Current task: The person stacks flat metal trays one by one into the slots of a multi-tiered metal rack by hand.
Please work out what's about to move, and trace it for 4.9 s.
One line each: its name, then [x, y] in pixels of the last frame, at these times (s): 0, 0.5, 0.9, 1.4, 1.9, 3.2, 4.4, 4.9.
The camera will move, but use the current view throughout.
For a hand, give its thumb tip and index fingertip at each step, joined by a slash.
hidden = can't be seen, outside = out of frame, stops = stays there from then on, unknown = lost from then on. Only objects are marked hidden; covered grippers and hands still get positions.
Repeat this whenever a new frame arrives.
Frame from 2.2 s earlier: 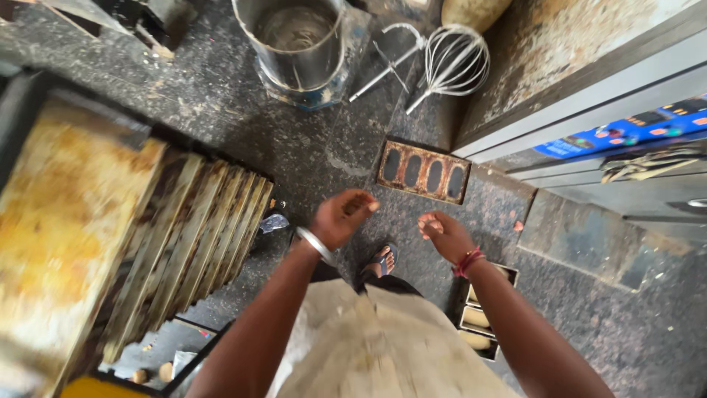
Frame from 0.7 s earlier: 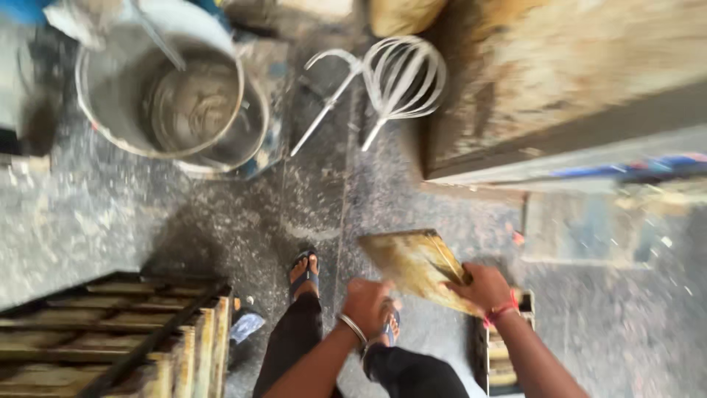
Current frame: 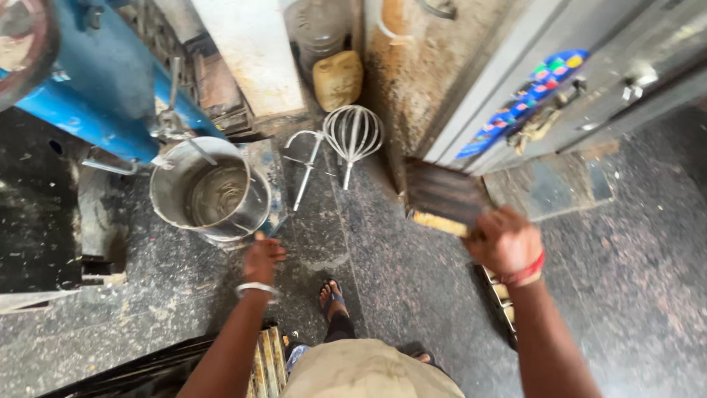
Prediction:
stained flat metal tray lid: [446, 199] outside outside [622, 343] [536, 302] [530, 287] [512, 295] [601, 313]
left hand: [263, 236]/[275, 242] [449, 310]/[431, 326] [566, 329]/[551, 342] [569, 283]/[542, 287] [523, 269]/[501, 262] [512, 277]/[491, 252] [486, 291]/[484, 300] [555, 316]/[541, 319]
right hand: [471, 230]/[483, 233] outside outside outside [557, 354]/[542, 362] [515, 258]/[523, 251] [533, 290]/[529, 302] [650, 317]/[623, 321]

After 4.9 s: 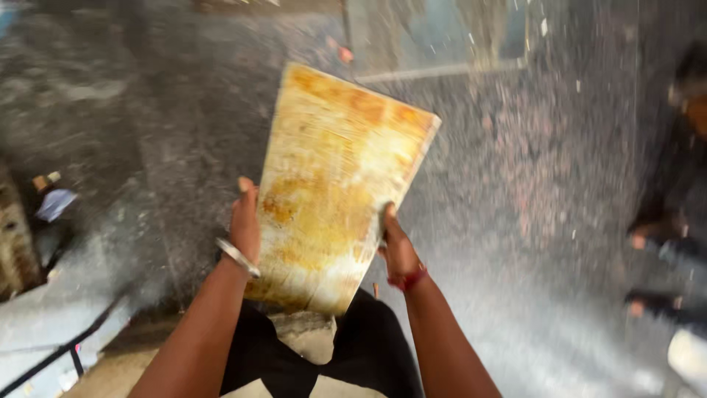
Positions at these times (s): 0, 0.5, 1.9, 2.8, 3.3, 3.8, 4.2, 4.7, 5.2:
stained flat metal tray lid: [329, 193] [8, 327] outside hidden hidden hidden hidden hidden hidden
left hand: [243, 187]/[261, 192] outside unknown
right hand: [393, 207]/[383, 210] [51, 362]/[74, 344] outside outside unknown

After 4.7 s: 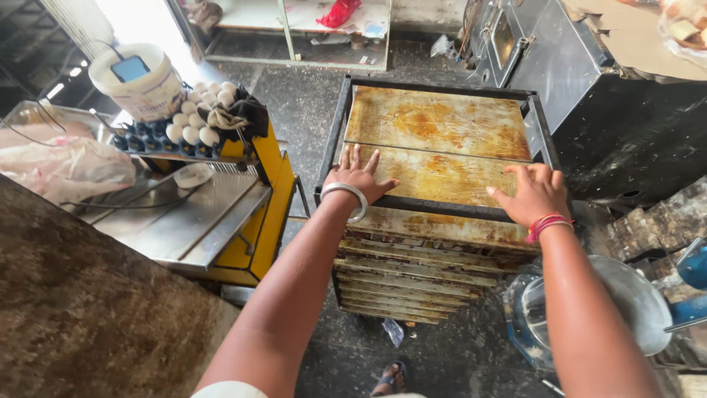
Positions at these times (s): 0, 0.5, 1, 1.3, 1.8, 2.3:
left hand: [398, 181]/[377, 148] [394, 176]/[366, 143] [391, 174]/[364, 155] [393, 175]/[366, 155] [391, 178]/[363, 159] [388, 177]/[360, 160]
right hand: [490, 193]/[509, 174] [483, 192]/[503, 164] [486, 189]/[503, 168] [484, 191]/[499, 169] [484, 193]/[495, 171] [482, 191]/[491, 176]

